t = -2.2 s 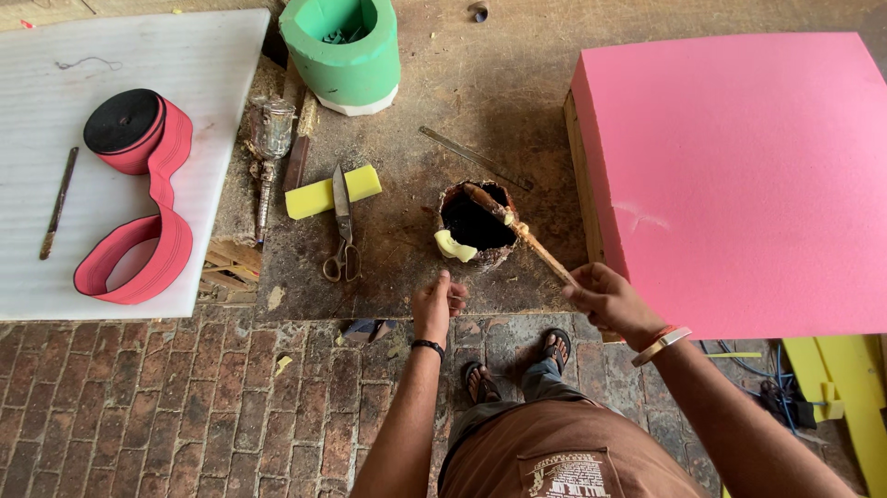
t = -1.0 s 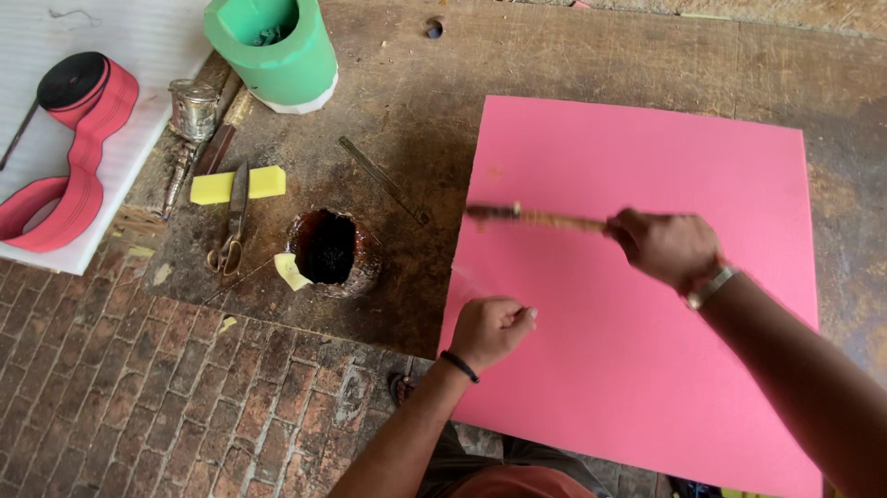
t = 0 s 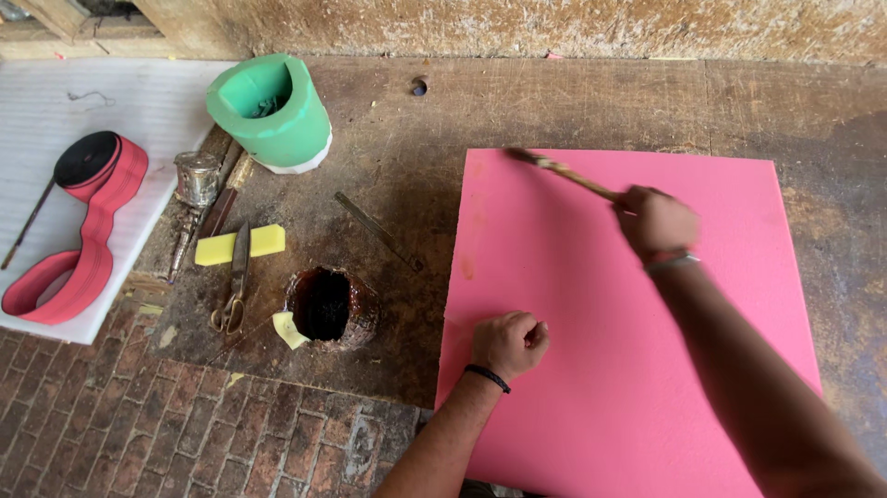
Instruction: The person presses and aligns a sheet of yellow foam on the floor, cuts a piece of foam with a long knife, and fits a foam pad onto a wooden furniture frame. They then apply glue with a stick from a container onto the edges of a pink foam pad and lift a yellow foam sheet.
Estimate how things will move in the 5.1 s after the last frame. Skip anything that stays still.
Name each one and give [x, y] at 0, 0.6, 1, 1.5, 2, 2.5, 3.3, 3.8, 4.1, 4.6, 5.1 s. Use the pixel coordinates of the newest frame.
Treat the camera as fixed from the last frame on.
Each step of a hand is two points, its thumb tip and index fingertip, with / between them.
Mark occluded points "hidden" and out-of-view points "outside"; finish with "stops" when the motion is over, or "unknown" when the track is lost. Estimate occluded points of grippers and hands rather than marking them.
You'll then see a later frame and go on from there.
wooden glue stick: [577, 178] [679, 206] [754, 224] [794, 233] [792, 233] [821, 248] [815, 282] [835, 425] outside outside [825, 405]
left hand: [542, 323]/[524, 339] [541, 329]/[522, 340] [531, 320]/[515, 336] [609, 281]/[597, 286] [604, 282]/[592, 288] [597, 284]/[585, 291] [630, 328]/[613, 300] [628, 322]/[606, 294] [644, 387]/[628, 333] [651, 400]/[634, 341] [631, 381]/[617, 327]
right hand: [610, 199]/[619, 199] [705, 241]/[698, 237] [766, 270]/[774, 268] [804, 268]/[808, 271] [829, 288]/[831, 283] [857, 306]/[854, 303] [857, 328]/[845, 323] outside/[865, 486] outside outside [859, 480]/[862, 469]

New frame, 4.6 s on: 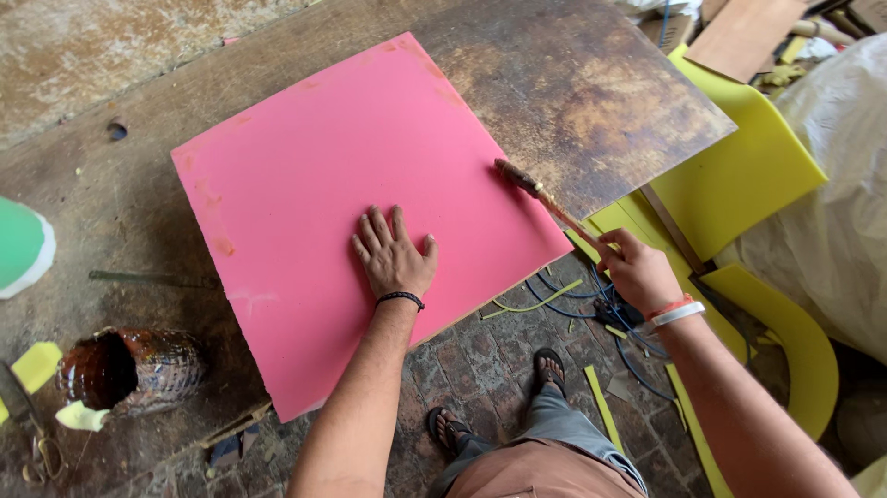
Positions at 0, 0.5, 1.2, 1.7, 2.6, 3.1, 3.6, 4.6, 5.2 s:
wooden glue stick: [560, 213] [515, 163] [577, 247] [603, 290] [509, 153] [598, 294] [590, 244] [381, 267] [204, 276]
left hand: [427, 238]/[390, 205] [408, 236]/[372, 204] [452, 234]/[402, 209] [456, 233]/[406, 209] [452, 230]/[402, 206] [459, 231]/[408, 206] [452, 247]/[413, 215] [289, 397]/[285, 386] [195, 380]/[188, 373]
right hand: [601, 247]/[602, 239] [555, 194]/[556, 187] [617, 298]/[614, 284] [649, 333]/[644, 333] [539, 177]/[538, 193] [643, 337]/[640, 339] [631, 278]/[628, 282] [438, 274]/[432, 269] [257, 270]/[257, 260]

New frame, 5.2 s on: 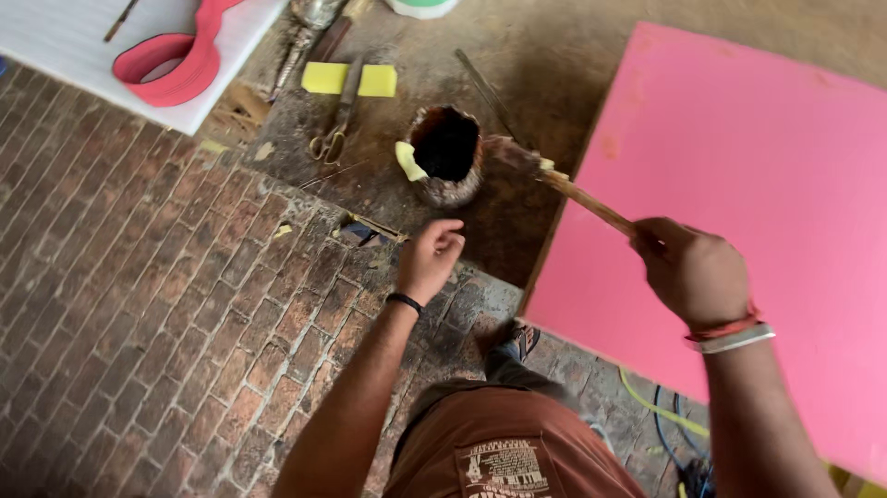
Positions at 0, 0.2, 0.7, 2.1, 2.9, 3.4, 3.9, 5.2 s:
wooden glue stick: [582, 198] [505, 157] [503, 173] [524, 246] [578, 282] [686, 206] [652, 290] [608, 476]
left hand: [460, 240]/[456, 226] [426, 200]/[420, 189] [424, 197]/[431, 202] [444, 198]/[447, 206] [431, 190]/[436, 199] [471, 242]/[473, 252] [463, 250]/[465, 259] [420, 481]/[424, 473]
right hand: [632, 245]/[635, 234] [554, 172]/[549, 171] [544, 190]/[535, 178] [532, 311]/[543, 302] [587, 342]/[578, 337] [733, 249]/[738, 242] [711, 302]/[713, 302] outside

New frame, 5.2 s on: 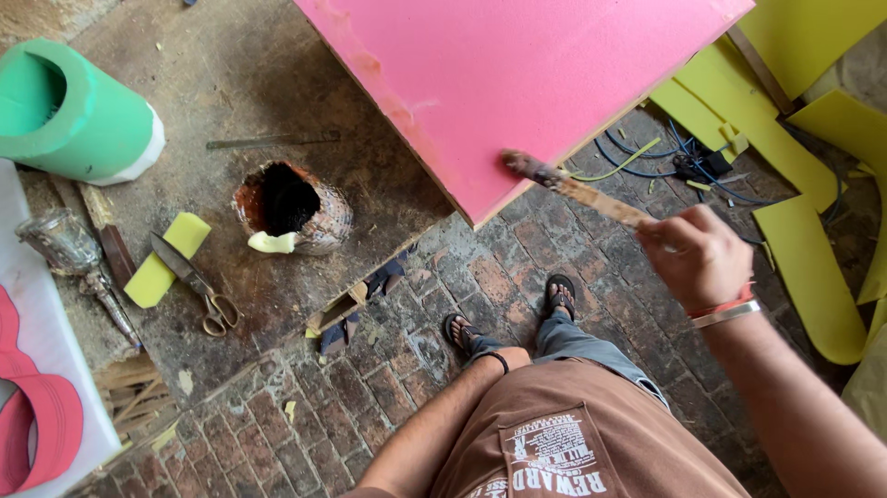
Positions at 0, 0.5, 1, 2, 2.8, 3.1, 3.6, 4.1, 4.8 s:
wooden glue stick: [596, 201] [574, 210] [628, 160] [570, 135] [288, 174] [342, 147] [352, 185] [350, 191] [655, 156]
left hand: [544, 377]/[541, 371] [576, 373]/[571, 361] [596, 350]/[588, 342] [550, 322]/[542, 315] [304, 209]/[324, 229] [308, 209]/[328, 228] [309, 216]/[332, 233] [307, 217]/[336, 236] [414, 196]/[432, 227]
right hand: [632, 238]/[640, 237] [642, 232]/[654, 228] [680, 194]/[679, 197] [631, 160]/[631, 160] [311, 162]/[311, 161] [362, 134]/[376, 142] [404, 214]/[406, 202] [399, 228]/[399, 227] [698, 221]/[698, 212]

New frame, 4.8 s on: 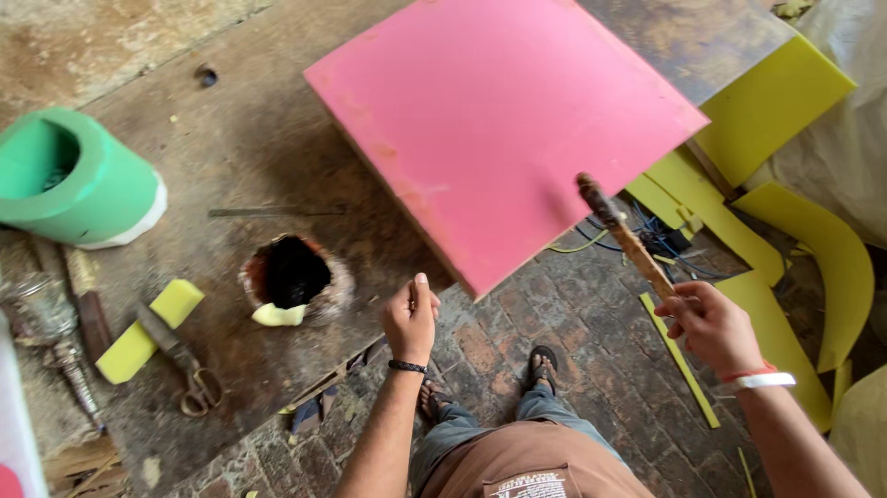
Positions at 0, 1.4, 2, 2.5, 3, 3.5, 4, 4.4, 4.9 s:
wooden glue stick: [629, 243] [612, 242] [508, 174] [547, 255] [565, 194] [312, 245] [331, 224] [352, 256] [349, 272]
left hand: [419, 275]/[434, 303] [488, 251]/[509, 277] [386, 281]/[417, 304] [364, 268]/[386, 290] [321, 245]/[337, 267] [286, 289]/[301, 294] [296, 279]/[313, 290] [302, 285]/[316, 291] [301, 289]/[314, 292]
right hand: [672, 301]/[670, 293] [659, 270]/[663, 266] [546, 195]/[554, 199] [597, 267]/[599, 262] [594, 233]/[606, 235] [341, 234]/[345, 226] [357, 194]/[358, 207] [404, 279]/[402, 268] [401, 309]/[403, 295]

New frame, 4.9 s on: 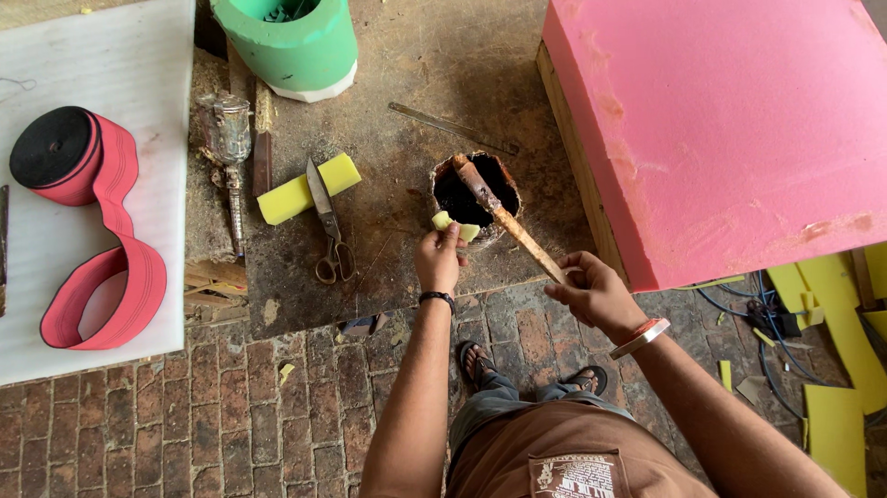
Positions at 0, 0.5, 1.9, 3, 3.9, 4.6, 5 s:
wooden glue stick: [513, 227] [656, 168] [804, 302] [791, 89] [631, 187] [525, 175] [521, 223]
left hand: [454, 222]/[460, 231] [467, 241]/[478, 259] [573, 203]/[568, 231] [578, 215]/[579, 245] [497, 214]/[509, 243] [435, 237]/[449, 249] [455, 218]/[460, 237]
right hand: [553, 285]/[556, 271] [684, 225]/[673, 218] [852, 344]/[842, 341] [800, 122]/[784, 120] [699, 209]/[693, 202] [572, 167]/[570, 172] [580, 272]/[575, 260]

